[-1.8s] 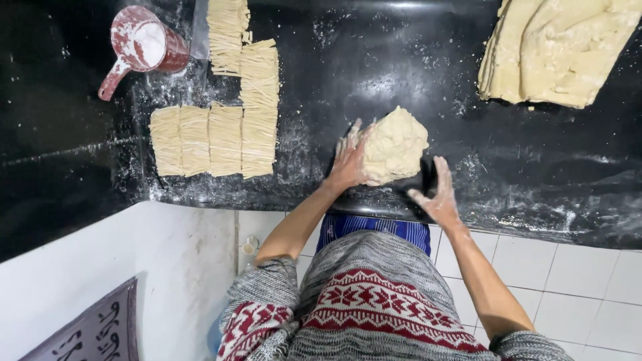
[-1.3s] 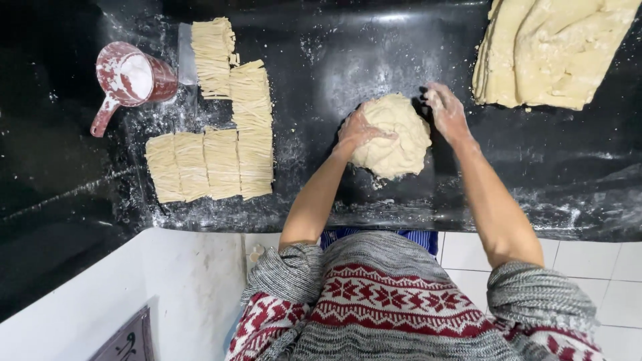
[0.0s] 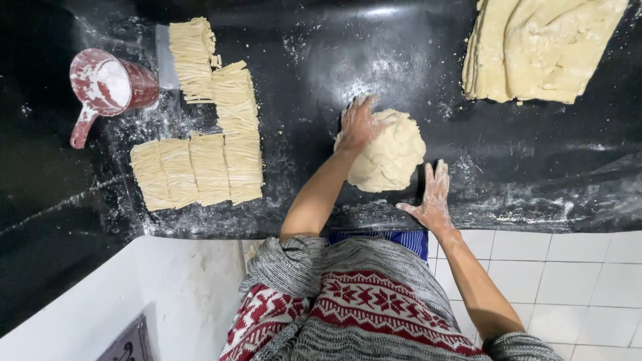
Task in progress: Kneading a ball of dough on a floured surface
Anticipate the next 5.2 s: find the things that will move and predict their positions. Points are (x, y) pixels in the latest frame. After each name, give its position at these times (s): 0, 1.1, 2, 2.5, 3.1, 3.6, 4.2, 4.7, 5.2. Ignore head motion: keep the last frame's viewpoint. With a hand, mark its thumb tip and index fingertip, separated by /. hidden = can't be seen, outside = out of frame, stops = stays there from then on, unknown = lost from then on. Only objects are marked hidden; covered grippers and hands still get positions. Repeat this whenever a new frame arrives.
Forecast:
pale ball of dough: (385, 150) (306, 136) (330, 83) (353, 158) (433, 162) (355, 137) (403, 158) (350, 113) (346, 67)
left hand: (391, 123)/(379, 93) (293, 151)/(264, 124) (361, 75)/(330, 38) (335, 187)/(330, 173) (432, 186)/(458, 143) (316, 154)/(291, 129) (357, 145)/(357, 128) (383, 189)/(387, 163) (368, 76)/(345, 20)
right hand: (396, 206)/(428, 162) (309, 128)/(300, 80) (390, 89)/(395, 80) (357, 151)/(341, 140) (485, 161)/(470, 147) (290, 113)/(296, 99) (419, 200)/(420, 170) (316, 95)/(328, 56) (378, 42)/(377, 29)

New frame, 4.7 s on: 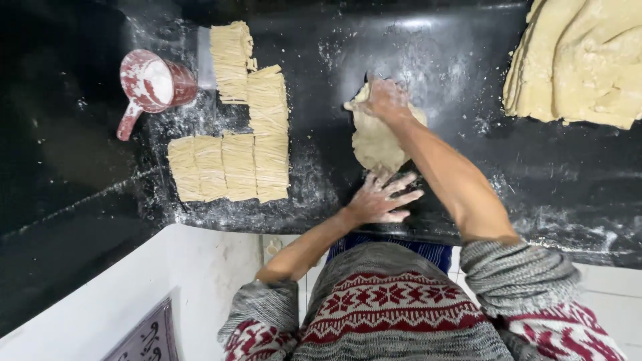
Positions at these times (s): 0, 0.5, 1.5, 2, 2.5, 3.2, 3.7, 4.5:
pale ball of dough: (383, 128) (384, 85) (410, 186) (413, 137) (400, 75) (427, 176) (437, 88) (430, 133)
left hand: (411, 208)/(417, 183) (406, 95)/(387, 39) (417, 231)/(427, 200) (401, 121)/(395, 86) (359, 82)/(352, 62) (428, 206)/(443, 175) (403, 57)/(397, 41) (445, 163)/(436, 124)
right hand: (351, 109)/(366, 71) (419, 66)/(419, 50) (440, 231)/(429, 215) (386, 165)/(444, 132) (397, 42)/(415, 18) (427, 230)/(461, 200) (430, 59)/(472, 20) (433, 174)/(458, 148)

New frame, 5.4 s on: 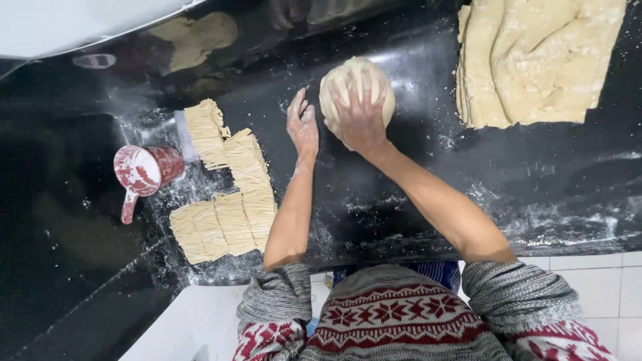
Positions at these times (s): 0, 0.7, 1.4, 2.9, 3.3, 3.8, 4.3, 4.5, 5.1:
pale ball of dough: (357, 100) (358, 166) (301, 100) (331, 150) (367, 188) (376, 151) (359, 122) (374, 162) (385, 147)
left hand: (314, 103)/(305, 87) (372, 182)/(347, 157) (272, 119)/(264, 114) (358, 185)/(329, 168) (367, 207)/(339, 176) (372, 107)/(357, 86) (339, 123)/(335, 102) (358, 180)/(354, 163) (389, 150)/(382, 112)
right hand: (324, 118)/(329, 85) (399, 223)/(406, 194) (264, 97)/(272, 60) (314, 127)/(313, 100) (374, 216)/(369, 195) (359, 188)/(398, 144) (349, 118)/(356, 81) (369, 198)/(375, 163) (399, 185)/(431, 153)

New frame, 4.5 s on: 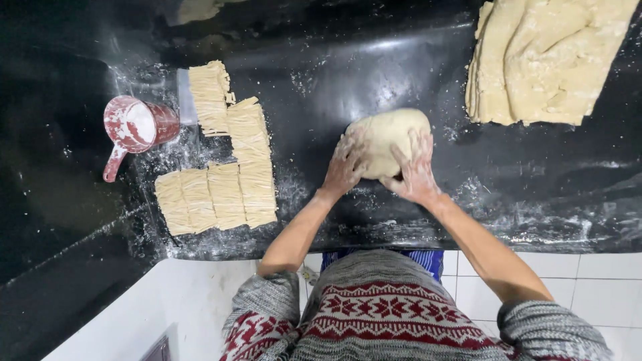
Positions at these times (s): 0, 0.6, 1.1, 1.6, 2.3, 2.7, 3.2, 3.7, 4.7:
pale ball of dough: (388, 143) (402, 129) (378, 82) (374, 160) (355, 129) (366, 187) (420, 179) (375, 188) (423, 168)
left hand: (369, 161)/(368, 143) (405, 132)/(404, 94) (347, 86)/(347, 69) (381, 152)/(363, 131) (333, 96)/(334, 93) (353, 218)/(342, 198) (438, 213)/(462, 198) (362, 231)/(360, 216) (442, 196)/(452, 166)
right hand: (380, 177)/(391, 143) (409, 169)/(445, 139) (358, 83)/(368, 45) (384, 220)/(377, 210) (337, 94)/(341, 87) (360, 231)/(352, 214) (478, 187)/(480, 170) (342, 199)/(350, 177) (457, 188)/(463, 161)

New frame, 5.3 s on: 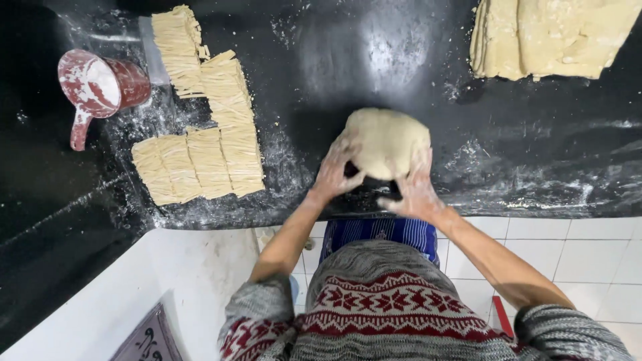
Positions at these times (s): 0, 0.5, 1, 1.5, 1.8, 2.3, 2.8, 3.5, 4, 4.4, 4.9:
pale ball of dough: (386, 143) (327, 168) (384, 175) (383, 127) (345, 126) (378, 121) (360, 64) (388, 136) (373, 75) (354, 115) (387, 79)
left hand: (367, 168)/(361, 142) (305, 162)/(293, 138) (424, 208)/(427, 184) (399, 99)/(408, 94) (326, 148)/(312, 131) (401, 149)/(404, 109) (339, 29)/(352, 23) (403, 165)/(404, 120) (347, 55)/(353, 35) (328, 130)/(315, 99) (412, 72)/(412, 29)
right hand: (377, 197)/(385, 154) (298, 161)/(289, 148) (426, 189)/(415, 175) (390, 162)/(419, 130) (326, 123)/(322, 83) (401, 162)/(411, 133) (362, 54)/(379, 14) (413, 186)/(406, 179) (359, 53)/(372, 24) (330, 154)/(324, 132) (415, 91)/(432, 65)

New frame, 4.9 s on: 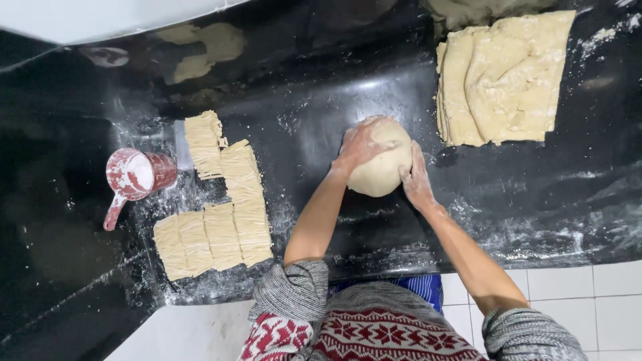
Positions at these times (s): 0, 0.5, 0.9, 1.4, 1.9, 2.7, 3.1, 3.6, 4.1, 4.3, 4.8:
pale ball of dough: (378, 156) (347, 166) (380, 191) (359, 150) (365, 205) (353, 163) (355, 204) (350, 174) (335, 136) (340, 173) (378, 198)
left hand: (397, 150)/(393, 120) (326, 162)/(318, 148) (401, 220)/(385, 186) (348, 128)/(345, 115) (370, 238)/(349, 204) (337, 152)/(329, 137) (360, 237)/(340, 209) (364, 187)/(344, 151) (328, 129)/(309, 113) (344, 179)/(317, 156) (397, 206)/(384, 178)
right hand: (402, 164)/(413, 143) (334, 167)/(337, 142) (397, 211)/(406, 178) (355, 127)/(369, 108) (370, 237)/(370, 212) (339, 158)/(349, 128) (371, 241)/(360, 219) (360, 180)/(375, 152) (322, 123)/(331, 93) (341, 179)/(339, 149) (404, 191)/(405, 167)

